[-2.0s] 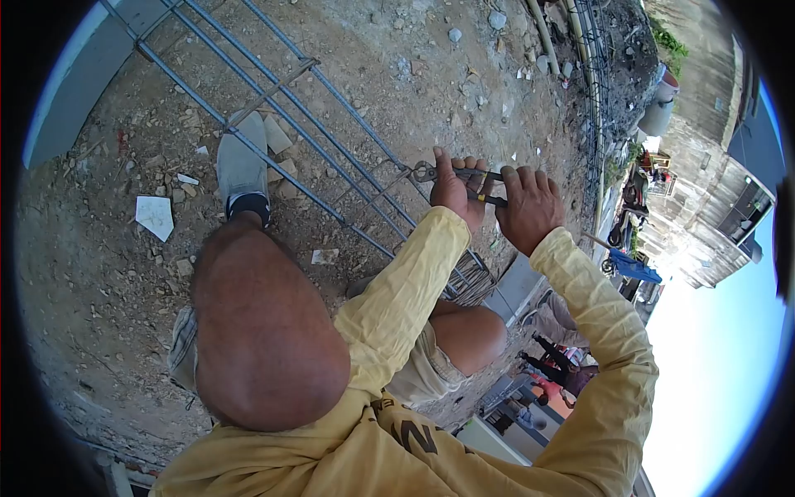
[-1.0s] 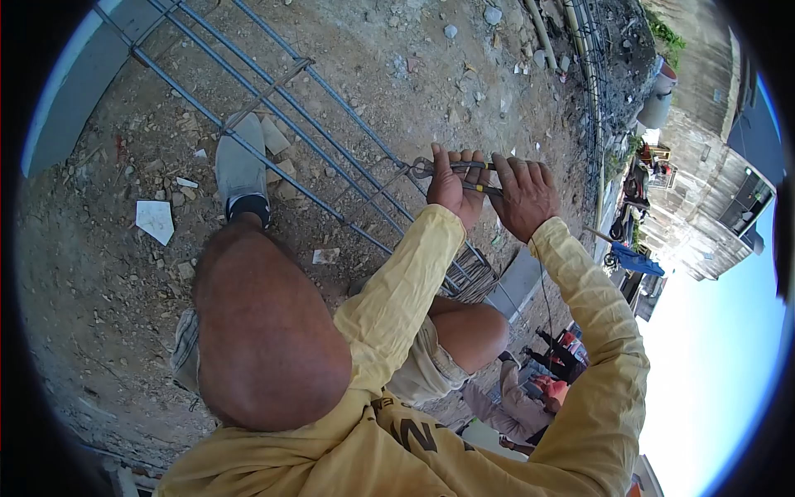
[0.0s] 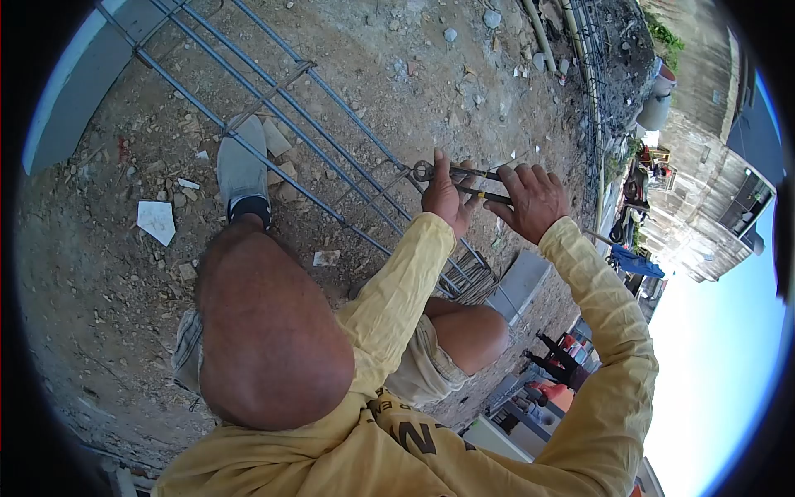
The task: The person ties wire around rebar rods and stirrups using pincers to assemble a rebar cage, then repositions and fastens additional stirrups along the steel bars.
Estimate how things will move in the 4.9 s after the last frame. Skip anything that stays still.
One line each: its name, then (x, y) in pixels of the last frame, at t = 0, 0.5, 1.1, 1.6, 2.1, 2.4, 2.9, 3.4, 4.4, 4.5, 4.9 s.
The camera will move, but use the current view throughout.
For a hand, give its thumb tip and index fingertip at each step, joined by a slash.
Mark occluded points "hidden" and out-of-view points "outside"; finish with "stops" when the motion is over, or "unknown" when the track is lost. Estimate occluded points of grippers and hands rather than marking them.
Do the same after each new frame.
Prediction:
metal pincers with black and yellow handles: (470, 181) (469, 195) (526, 167) (627, 357) (594, 414) (565, 399) (583, 386) (579, 385) (588, 378) (591, 376) (602, 365)
left hand: (435, 151)/(455, 165) (446, 169)/(464, 185) (431, 189)/(441, 198) (442, 205)/(448, 212) (381, 134)/(382, 132) (383, 119)/(381, 102) (420, 212)/(417, 198) (420, 122)/(408, 111) (427, 133)/(414, 118) (434, 173)/(423, 163) (429, 175)/(415, 156)
right hand: (494, 206)/(507, 172) (491, 191)/(495, 226) (546, 209)/(548, 215) (590, 379)/(579, 369) (575, 415)/(572, 405) (561, 404)/(557, 396) (573, 393)/(566, 389) (570, 391)/(565, 385) (582, 382)/(573, 375) (585, 380)/(574, 374) (592, 370)/(584, 358)

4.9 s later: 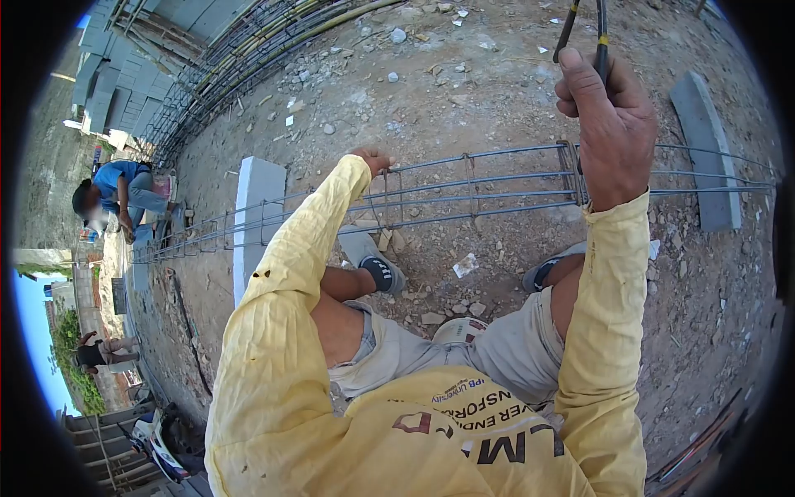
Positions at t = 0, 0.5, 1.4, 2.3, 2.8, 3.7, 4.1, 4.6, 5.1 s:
metal pincers with black and yellow handles: (589, 25) (558, 21) (552, 26) (615, 51) (578, 45) (564, 47) (556, 47) (560, 49) (567, 53)
left hand: (394, 161)/(386, 162) (382, 175)/(376, 175) (405, 169)/(401, 169) (376, 153)/(372, 149) (367, 179)/(369, 176) (365, 174)/(361, 181) (371, 172)/(362, 180) (377, 174)/(368, 174) (381, 179)/(382, 183)
right hand: (568, 58)/(567, 70) (550, 50)/(546, 66) (539, 54)/(541, 83) (610, 77)/(599, 94) (575, 74)/(574, 105) (562, 81)/(565, 112) (557, 83)/(565, 115) (560, 85)/(566, 116) (566, 88)/(573, 120)

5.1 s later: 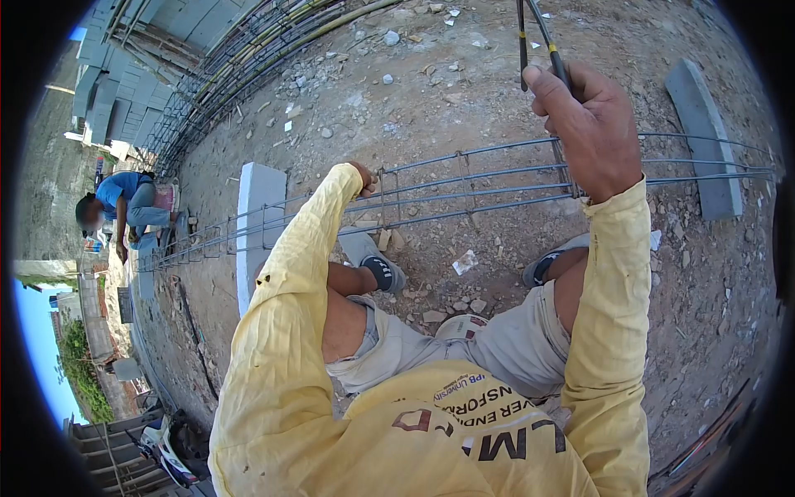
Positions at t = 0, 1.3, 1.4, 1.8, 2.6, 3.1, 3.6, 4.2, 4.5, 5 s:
metal pincers with black and yellow handles: (537, 40) (507, 51) (506, 54) (502, 51) (507, 55) (510, 53) (518, 59) (548, 25) (682, 61) (579, 176)
thin tie wire: hidden hidden hidden hidden hidden hidden hidden (334, 212) (360, 242) (424, 278)
left hand: (376, 179)/(378, 183) (368, 177)/(362, 177) (365, 172)/(359, 169) (384, 173)/(379, 173) (365, 173)/(361, 173) (374, 177)/(372, 177) (403, 165)/(400, 164) (372, 155)/(372, 144) (336, 164)/(357, 144) (379, 225)/(383, 188)
right hand: (537, 74)/(549, 106) (514, 87)/(538, 111) (512, 90)/(536, 112) (508, 87)/(531, 108) (517, 94)/(540, 117) (517, 94)/(538, 115) (521, 99)/(544, 121) (547, 73)/(559, 62) (675, 101)/(655, 68) (545, 205)/(545, 172)

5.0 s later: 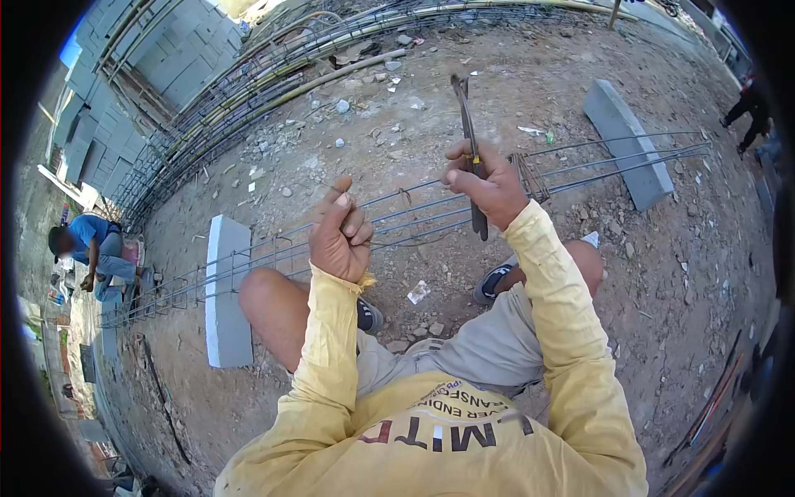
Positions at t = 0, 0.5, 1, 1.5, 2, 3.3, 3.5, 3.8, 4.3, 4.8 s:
metal pincers with black and yellow handles: (473, 154) (416, 210) (415, 195) (504, 148) (512, 138) (563, 105) (569, 90) (566, 96) (547, 119) (555, 117)
thin tie wire: (379, 242) (382, 225) (384, 189) (482, 148) (506, 156) (550, 125) (546, 117) (540, 103) hidden hidden
white plastic bucket: (424, 334) (424, 334) (424, 334) (424, 334) (434, 368) (526, 329) (525, 325) stops
single steel stirrup: hidden hidden hidden hidden hidden (487, 189) (487, 189) (487, 189) (488, 187) (465, 192)
left hand: (346, 200)/(347, 181) (352, 203)/(357, 202) (350, 199)/(363, 196) (445, 294)/(440, 296) (437, 337)/(420, 355) (519, 297)/(520, 309) (529, 291)/(523, 303) (507, 219)/(503, 224) (491, 193)/(485, 198) (474, 200)/(468, 203)
right hand: (454, 176)/(451, 158) (416, 243)/(419, 232) (423, 220)/(425, 209) (495, 155)/(497, 152) (501, 95)/(508, 105) (550, 81)/(549, 85) (563, 95)/(562, 92) (565, 115)/(565, 112) (556, 140)/(554, 132) (562, 139)/(560, 131)

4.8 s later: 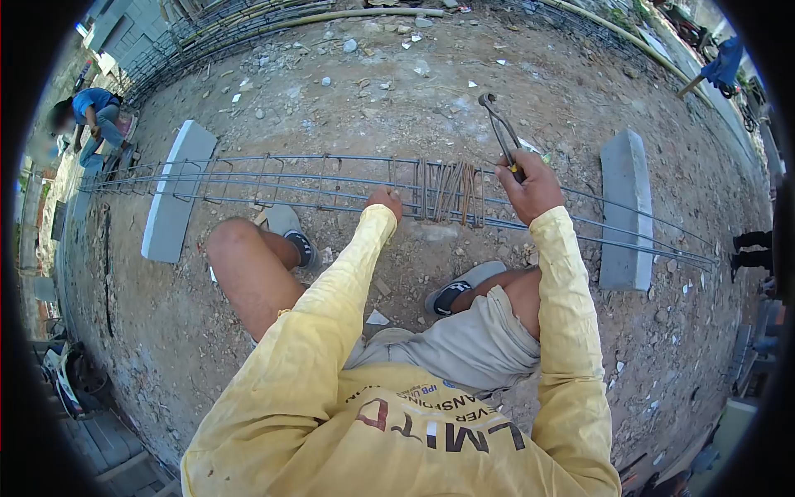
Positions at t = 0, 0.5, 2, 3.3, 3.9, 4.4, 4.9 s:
metal pincers with black and yellow handles: (507, 143) (482, 142) (525, 132) (553, 144) (543, 141) (526, 155) (463, 182)
thin tie wire: hidden hidden (494, 135) (519, 139) (510, 145) hidden hidden
single steel stirrup: (391, 181) (369, 183) (398, 180) stops
left hand: (394, 195)/(390, 194) (381, 191)/(377, 191) (450, 176)/(449, 187) (465, 184)/(452, 178) (457, 182)/(454, 175) stops
right hand: (501, 173)/(507, 163) (481, 173)/(485, 161) (520, 161)/(526, 152) (547, 169)/(550, 162) (538, 171)/(543, 161) (515, 179)/(521, 179) (457, 200)/(465, 205)

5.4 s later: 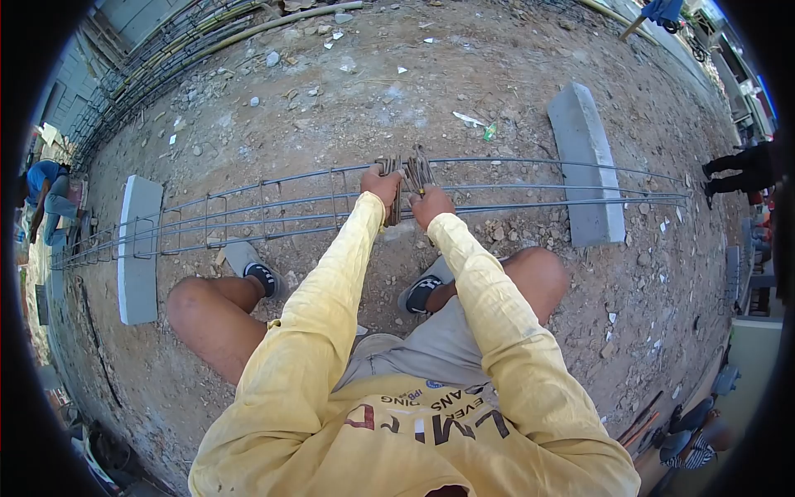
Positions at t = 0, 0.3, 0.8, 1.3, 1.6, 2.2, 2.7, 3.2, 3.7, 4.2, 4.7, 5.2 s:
metal pincers with black and yellow handles: (419, 178) (427, 175) (433, 177) (442, 169) (440, 170) (476, 165) (584, 174) (570, 138) (494, 111) (472, 114) (475, 119) (469, 124)
bunch of rusty steel stirrups: (420, 178) (424, 177) (422, 177) (423, 178) (423, 179) (464, 175) (557, 177) (576, 186) stops
bunch of rusty steel stirrups: (390, 188) (369, 185) (389, 191) (389, 189) (389, 190) (392, 188) (395, 193) stops
left hand: (397, 173)/(393, 168) (371, 165)/(371, 169) (397, 176)/(394, 175) (383, 185)/(379, 183) (382, 179)/(388, 185) (387, 183)/(384, 183) (389, 181)/(392, 182) (385, 176)/(389, 176) (375, 178)/(376, 177) (381, 182)/(376, 181) (361, 183)/(359, 188) (390, 182)/(389, 185)
right hand: (414, 196)/(423, 198) (421, 196)/(429, 195) (420, 197)/(430, 199) (422, 189)/(443, 174) (424, 190)/(443, 179) (460, 180)/(477, 177) (569, 181)/(575, 182) (558, 150)/(566, 148) (477, 142)/(488, 130) (464, 142)/(474, 128) (468, 149)/(477, 133) (464, 154)/(472, 138)

